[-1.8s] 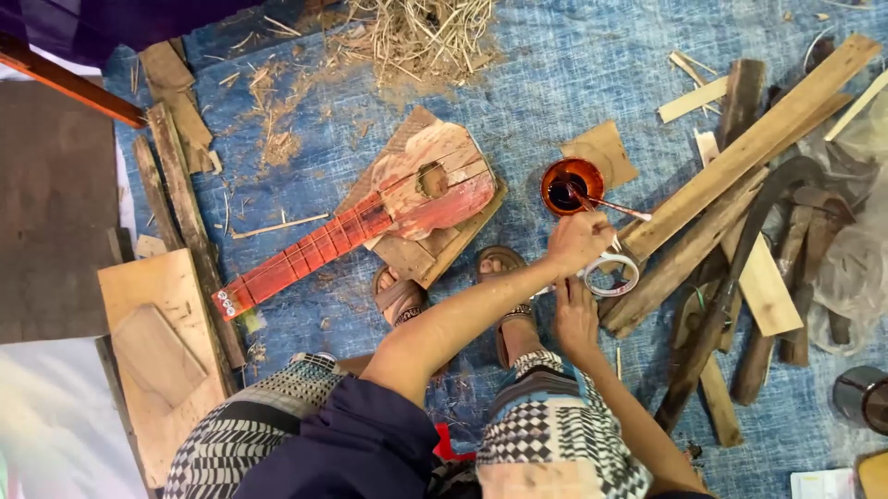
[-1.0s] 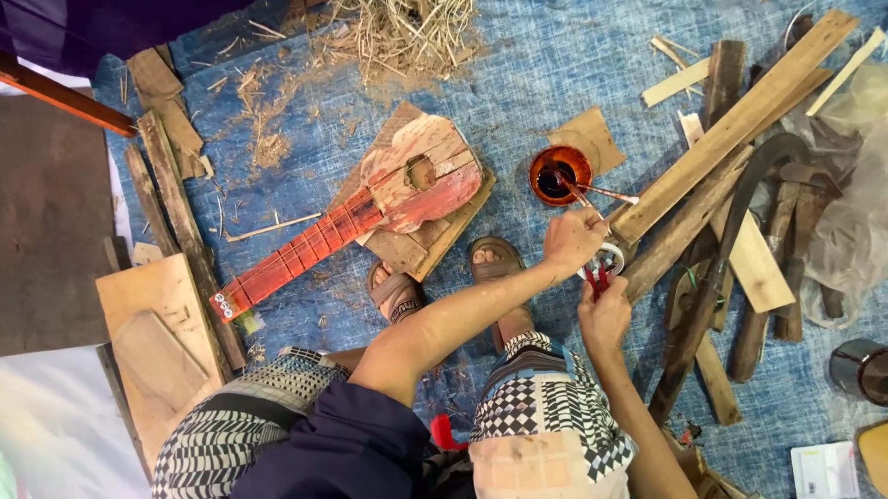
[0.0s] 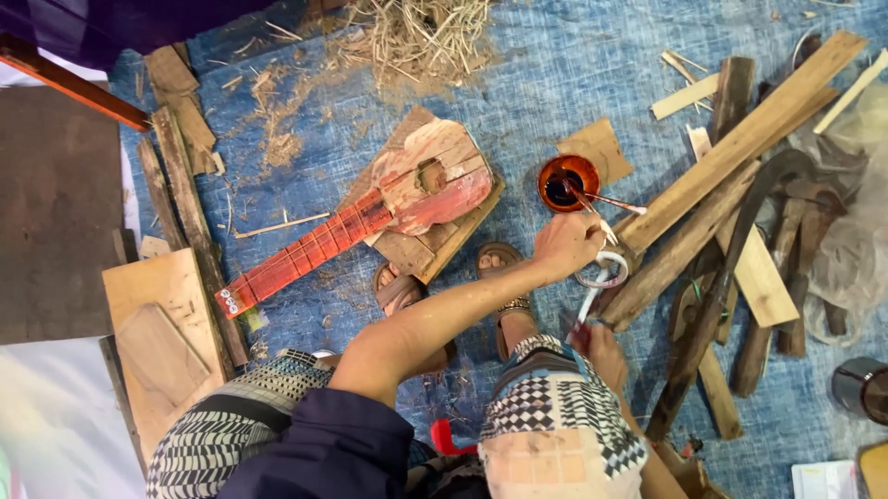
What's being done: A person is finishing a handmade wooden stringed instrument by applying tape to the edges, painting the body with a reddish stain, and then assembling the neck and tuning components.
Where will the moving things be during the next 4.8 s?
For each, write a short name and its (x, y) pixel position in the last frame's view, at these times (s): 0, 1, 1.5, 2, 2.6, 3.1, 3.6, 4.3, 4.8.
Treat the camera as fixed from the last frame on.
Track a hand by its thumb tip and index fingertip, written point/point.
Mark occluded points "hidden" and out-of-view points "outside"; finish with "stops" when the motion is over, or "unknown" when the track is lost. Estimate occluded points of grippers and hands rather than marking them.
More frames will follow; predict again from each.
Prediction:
strip of white tape: hidden hidden (502, 142) (484, 158) (472, 167) (470, 165) (471, 163) (473, 160) (472, 154)
red-handled cutters: (579, 333) (548, 328) (548, 328) (548, 328) (548, 328) (548, 328) hidden hidden hidden
left hand: (601, 235)/(600, 244) (485, 109)/(486, 113) (495, 111)/(492, 121) (477, 135)/(478, 137) (461, 136)/(460, 132) (459, 135)/(458, 131) (454, 133)/(459, 132) (462, 133)/(465, 129) (465, 128)/(469, 126)
right hand: (569, 337)/(589, 331) (509, 178)/(510, 172) (506, 163)/(504, 159) (490, 167)/(493, 162) (478, 171)/(478, 168) (476, 177)/(475, 169) (479, 182)/(474, 169) (482, 178)/(482, 170) (483, 179)/(484, 169)

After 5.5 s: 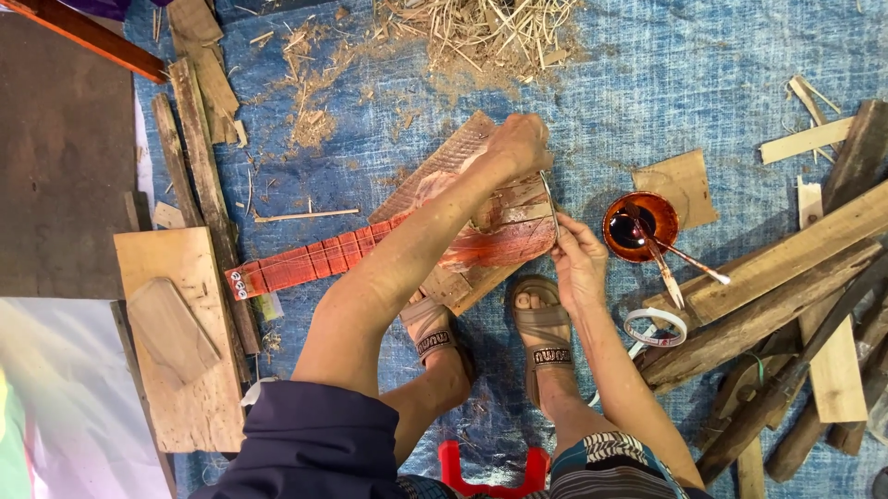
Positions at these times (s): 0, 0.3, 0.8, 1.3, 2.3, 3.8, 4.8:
handmade wooden ukulele with red neck: (423, 233) (423, 233) (422, 232) (421, 234) (415, 239) (420, 243) (391, 261)
left hand: (540, 155)/(545, 152) (537, 156)/(538, 156) (545, 158)/(541, 155) (541, 159)/(539, 154) (527, 158)/(536, 150) (510, 172)/(504, 161) (513, 300)/(532, 275)
right hand: (561, 226)/(562, 213) (557, 230)/(557, 219) (545, 238)/(552, 217) (542, 236)/(547, 228) (535, 233)/(542, 235) (540, 236)/(545, 250) (560, 192)/(539, 203)

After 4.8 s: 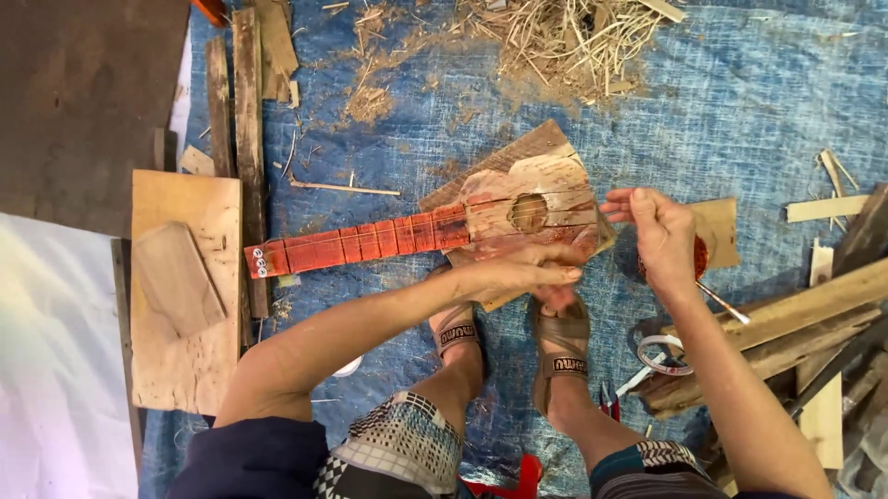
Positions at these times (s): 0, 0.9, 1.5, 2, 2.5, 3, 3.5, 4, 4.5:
handmade wooden ukulele with red neck: (458, 226) (464, 218) (468, 223) (464, 230) (464, 237) (462, 236) (461, 244) (457, 237) (458, 232)
strip of white tape: hidden hidden hidden (587, 225) (581, 224) (577, 222) (577, 238) (571, 219) (572, 214)
left hand: (580, 276)/(589, 260) (521, 146)/(515, 126) (556, 159)/(539, 167) (564, 163)/(559, 170) (577, 204)/(558, 177) (570, 198)/(551, 175) (570, 211)/(555, 184) (570, 194)/(549, 167) (567, 188)/(547, 164)
right hand: (640, 185)/(610, 194) (596, 233)/(602, 222) (637, 238)/(613, 222) (618, 239)/(594, 237) (598, 216)/(577, 217) (583, 242)/(572, 239) (577, 204)/(555, 193) (582, 225)/(556, 207) (581, 252)/(563, 232)

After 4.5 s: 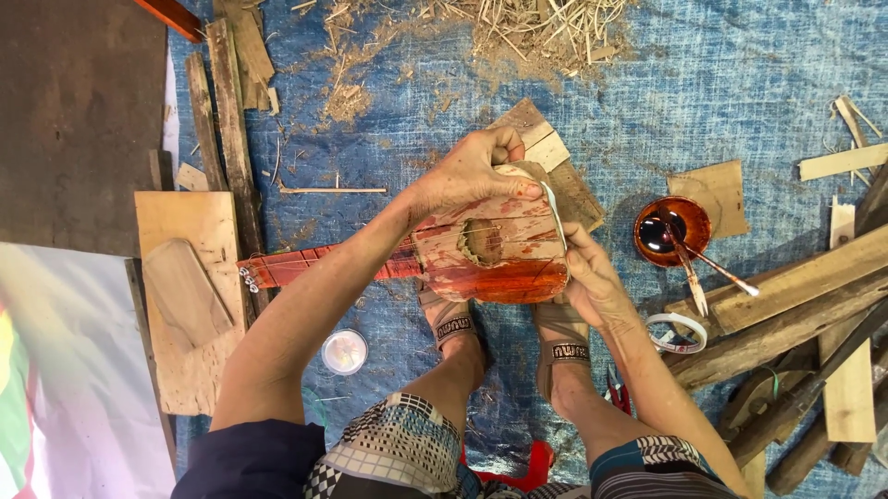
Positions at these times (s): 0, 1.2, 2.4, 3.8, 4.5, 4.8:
handmade wooden ukulele with red neck: (425, 252) (434, 228) (414, 225) (414, 225) (428, 226) (429, 226)
left hand: (541, 193)/(521, 167) (538, 157)/(528, 143) (537, 158)/(551, 175) (464, 180)/(469, 185) (510, 182)/(515, 132) (511, 182)/(515, 132)
right hand: (565, 258)/(547, 236) (648, 207)/(625, 217) (570, 204)/(574, 194) (604, 190)/(602, 200) (606, 163)/(598, 171) (607, 157)/(599, 163)

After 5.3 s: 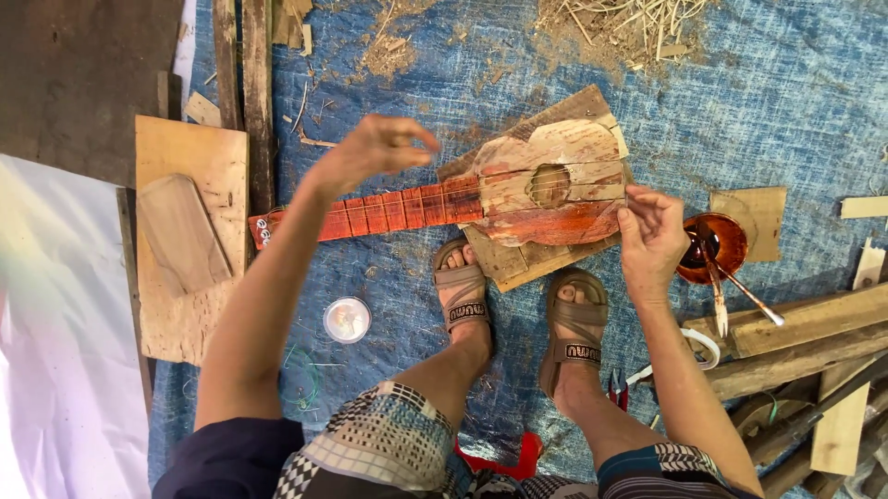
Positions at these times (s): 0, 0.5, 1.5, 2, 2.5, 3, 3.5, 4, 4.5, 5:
handmade wooden ukulele with red neck: (475, 198) (472, 199) (449, 201) (447, 201) (471, 197) (481, 198) (479, 201) (460, 203) stops
left hand: (425, 161)/(434, 150) (354, 163)/(359, 187) (235, 192)/(228, 192) (506, 154)/(505, 157) (608, 204)/(602, 197) (616, 158)/(629, 160) (612, 151)/(623, 147) (534, 187)/(531, 183) (528, 202)/(532, 191) (505, 202)/(502, 205)
right hand: (627, 206)/(637, 200) (631, 206)/(636, 195) (618, 204)/(627, 196) (618, 206)/(628, 195) (641, 206)/(643, 191) (643, 183)/(639, 184) (649, 177)/(640, 178) (626, 188)/(633, 186) (624, 187)/(637, 188) (623, 179)/(635, 154)

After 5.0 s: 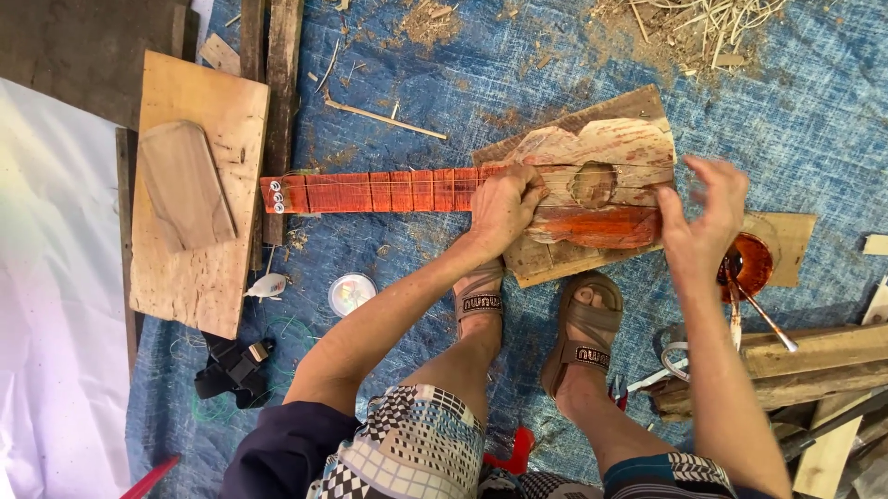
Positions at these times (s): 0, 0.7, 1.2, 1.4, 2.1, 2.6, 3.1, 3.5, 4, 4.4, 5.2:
handmade wooden ukulele with red neck: (504, 189) (509, 189) (508, 187) (510, 186) (506, 184) (509, 184) (509, 185) (508, 185) (514, 185) (574, 186) (563, 189)
left hand: (536, 191)/(533, 194) (539, 188)/(539, 198) (491, 194)/(486, 209) (499, 178)/(494, 192) (477, 187)/(466, 205) (466, 181)/(462, 193) (464, 178)/(460, 189) (463, 179)/(459, 189) (466, 179)/(464, 185) (522, 168)/(516, 176) (528, 177)/(521, 184)
right hand: (667, 184)/(686, 159) (612, 171)/(610, 157) (686, 194)/(693, 178) (642, 185)/(651, 164) (676, 183)/(676, 163) (670, 199)/(674, 186) (642, 198)/(673, 171) (669, 178)/(662, 196) (664, 168)/(664, 183) (747, 174)/(745, 187) (715, 222)/(728, 219)

